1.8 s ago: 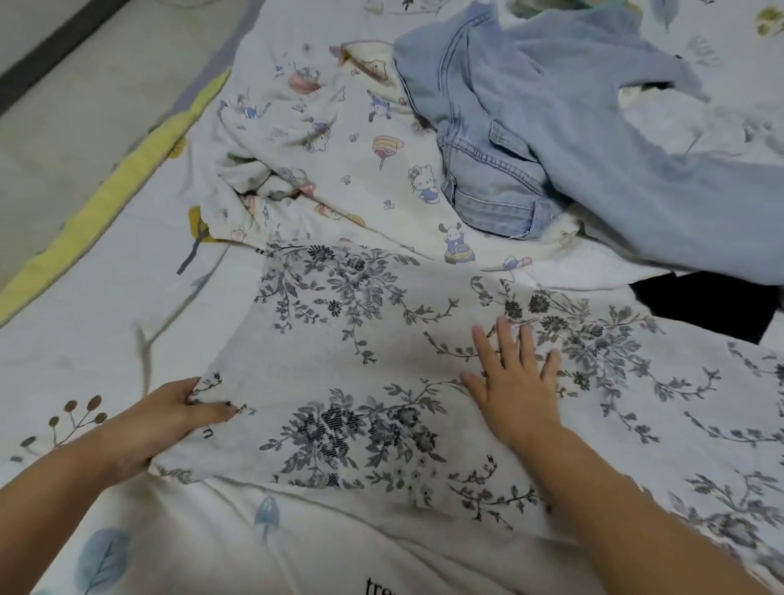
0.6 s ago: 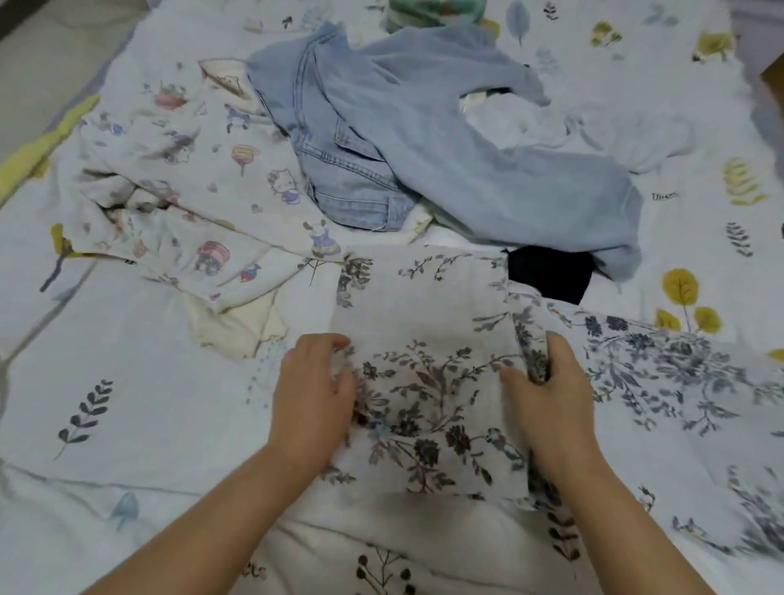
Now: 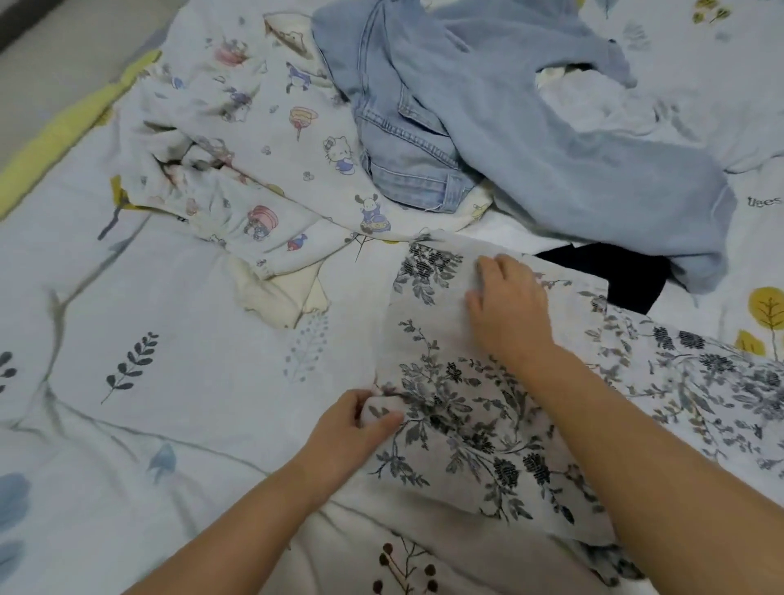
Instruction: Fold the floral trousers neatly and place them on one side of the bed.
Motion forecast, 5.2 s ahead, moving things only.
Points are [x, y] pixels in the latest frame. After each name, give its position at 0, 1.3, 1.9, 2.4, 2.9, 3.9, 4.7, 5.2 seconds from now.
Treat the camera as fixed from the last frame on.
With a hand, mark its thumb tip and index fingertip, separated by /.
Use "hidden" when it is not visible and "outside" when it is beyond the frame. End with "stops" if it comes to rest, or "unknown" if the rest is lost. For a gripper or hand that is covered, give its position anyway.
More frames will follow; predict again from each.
gray floral trousers: [539, 411] [557, 378] [578, 402] [598, 425] [624, 447] [570, 407] [507, 417] [542, 424]
left hand: [400, 409]/[387, 394] [378, 392]/[355, 396] [409, 480]/[377, 502] [493, 470]/[461, 423] [540, 501]/[501, 461] [413, 320]/[488, 376] [393, 333]/[375, 329] [684, 318]/[649, 309]
right hand: [472, 285]/[483, 256] [448, 317]/[477, 267] [559, 440]/[574, 384] [610, 491]/[612, 424] outside [572, 437]/[591, 399] [618, 469]/[666, 428] [676, 476]/[655, 494]

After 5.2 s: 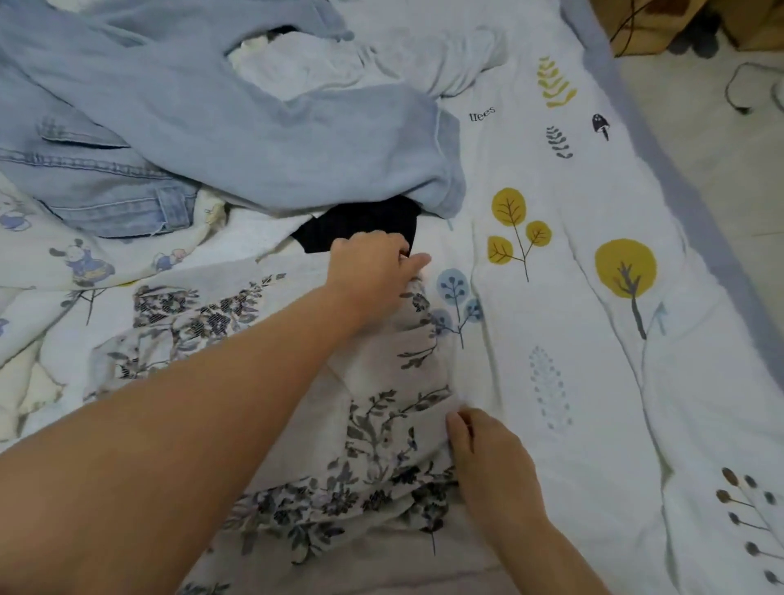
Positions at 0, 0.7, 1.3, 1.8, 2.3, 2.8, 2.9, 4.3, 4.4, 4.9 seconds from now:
gray floral trousers: [325, 411] [296, 396] [297, 389] [310, 401] [311, 400] [125, 451] [62, 483] outside outside outside
left hand: [419, 251]/[401, 252] [358, 234]/[334, 232] [314, 401]/[292, 344] [167, 396]/[120, 411] [146, 421]/[95, 375] outside outside outside outside outside
right hand: [450, 402]/[446, 425] [432, 440]/[452, 410] [350, 453]/[380, 389] [393, 362]/[420, 307] [387, 357]/[384, 302] [105, 384]/[49, 294] outside outside outside outside

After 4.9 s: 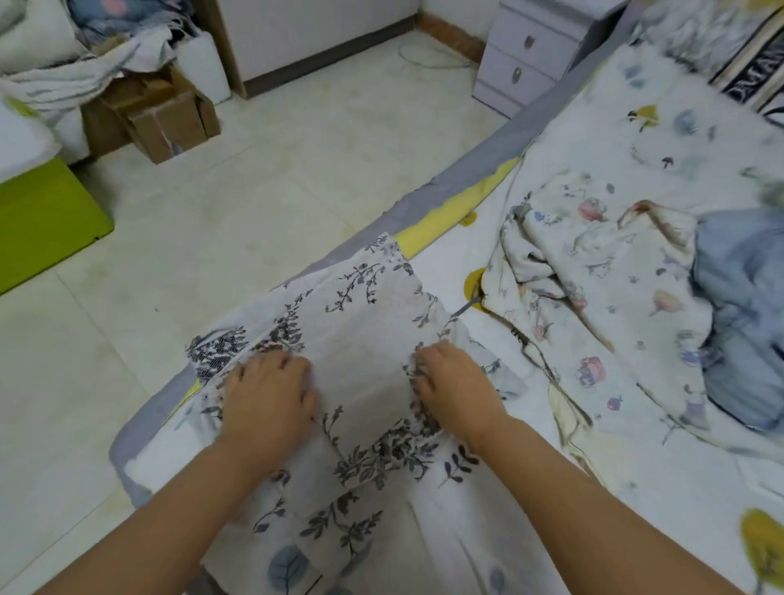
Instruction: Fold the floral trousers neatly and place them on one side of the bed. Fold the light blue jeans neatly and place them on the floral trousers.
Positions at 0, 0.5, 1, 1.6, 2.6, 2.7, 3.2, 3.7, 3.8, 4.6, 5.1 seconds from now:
light blue jeans: [745, 313] [745, 313] [745, 313] [762, 356] outside outside outside outside outside outside outside
left hand: [311, 379]/[307, 359] [565, 379]/[558, 363] outside [734, 365]/outside unknown
right hand: [416, 367]/[414, 352] [690, 469]/[661, 444] outside outside unknown

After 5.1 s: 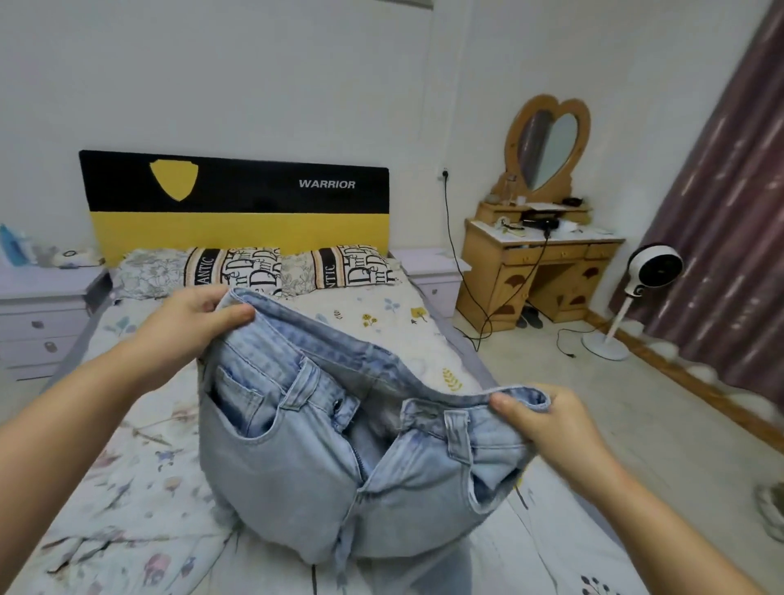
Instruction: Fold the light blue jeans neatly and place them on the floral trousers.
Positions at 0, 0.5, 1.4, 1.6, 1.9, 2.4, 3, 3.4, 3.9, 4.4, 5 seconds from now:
light blue jeans: [355, 485] [457, 445] [524, 512] [529, 520] [519, 538] [508, 560] [520, 544] [523, 539] [510, 551] [506, 573] [483, 589]
left hand: [256, 305]/[261, 315] [351, 141]/[364, 177] [500, 411]/[498, 411] [512, 423]/[513, 430] [526, 449]/[525, 435] [511, 522]/[518, 521] [533, 507]/[534, 508] [548, 484]/[540, 494] [532, 516]/[532, 514] [528, 516]/[513, 520] [503, 528]/[493, 527]
right hand: [486, 397]/[494, 414] [780, 338]/[669, 334] [608, 513]/[620, 511] [628, 526]/[628, 520] [620, 546]/[622, 538] [564, 562]/[563, 537] [577, 533]/[579, 517] [559, 513]/[567, 513] [541, 501]/[550, 505] [551, 494]/[558, 501] [531, 512]/[541, 493]

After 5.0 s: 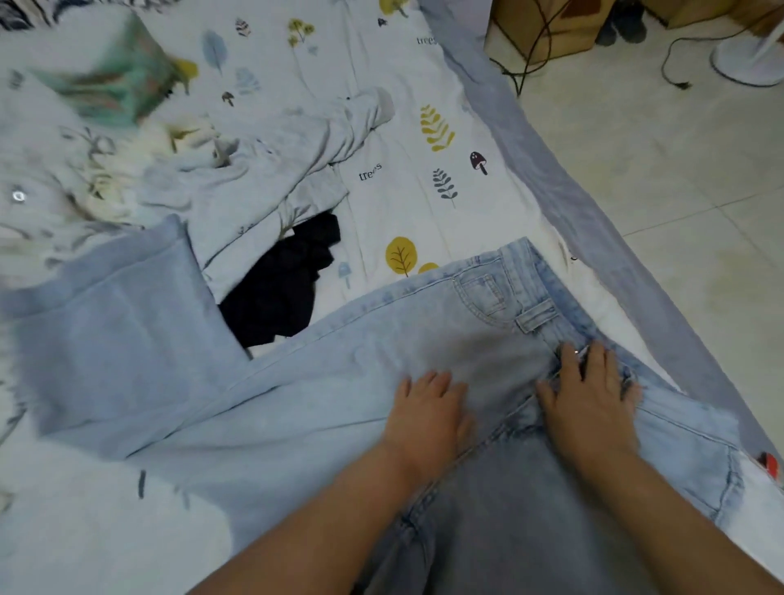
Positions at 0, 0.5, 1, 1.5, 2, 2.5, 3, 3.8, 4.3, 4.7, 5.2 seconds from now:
light blue jeans: [416, 503] [373, 460] [311, 466] [152, 484] outside [199, 475] [244, 481] [233, 484] [247, 482] [245, 499] [256, 490]
left hand: [468, 417]/[458, 396] [106, 496]/[130, 482] [106, 455]/[116, 451] [29, 403]/[17, 363] outside outside outside [87, 411]/[92, 364] [138, 445]/[131, 404] [126, 458]/[146, 434] [142, 555]/[173, 540]
right hand: [540, 373]/[569, 335] [278, 469]/[296, 441] [191, 465]/[183, 403] outside/[17, 431] outside [166, 377]/[165, 323] [178, 513]/[199, 486] [229, 361]/[237, 365] [188, 420]/[211, 365] [200, 435]/[218, 410] [214, 576]/[278, 548]

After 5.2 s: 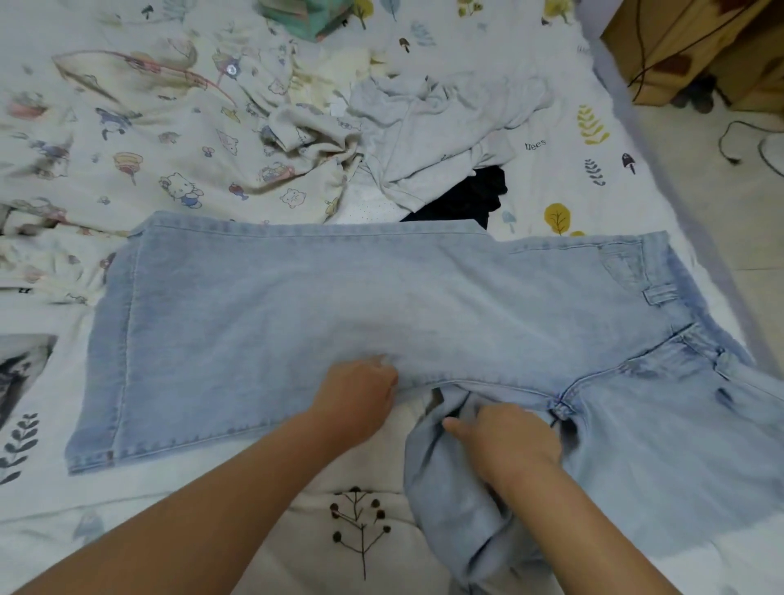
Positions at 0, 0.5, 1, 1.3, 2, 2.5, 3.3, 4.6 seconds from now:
light blue jeans: [453, 362] [465, 378] [477, 405] [472, 402] [432, 390] [433, 406] [417, 405] [389, 434]
left hand: [392, 377]/[391, 381] [400, 410]/[409, 389] [406, 421]/[387, 424] [206, 426]/[215, 439] [297, 520]/[284, 477] [271, 549]/[268, 553] [226, 420]/[212, 434] [112, 530]/[86, 506]
right hand: [446, 406]/[478, 404] [488, 460]/[501, 462] [527, 543]/[506, 569] [442, 531]/[416, 515] outside/[445, 470] [441, 471]/[458, 494] [469, 370]/[489, 397] [313, 579]/[310, 536]

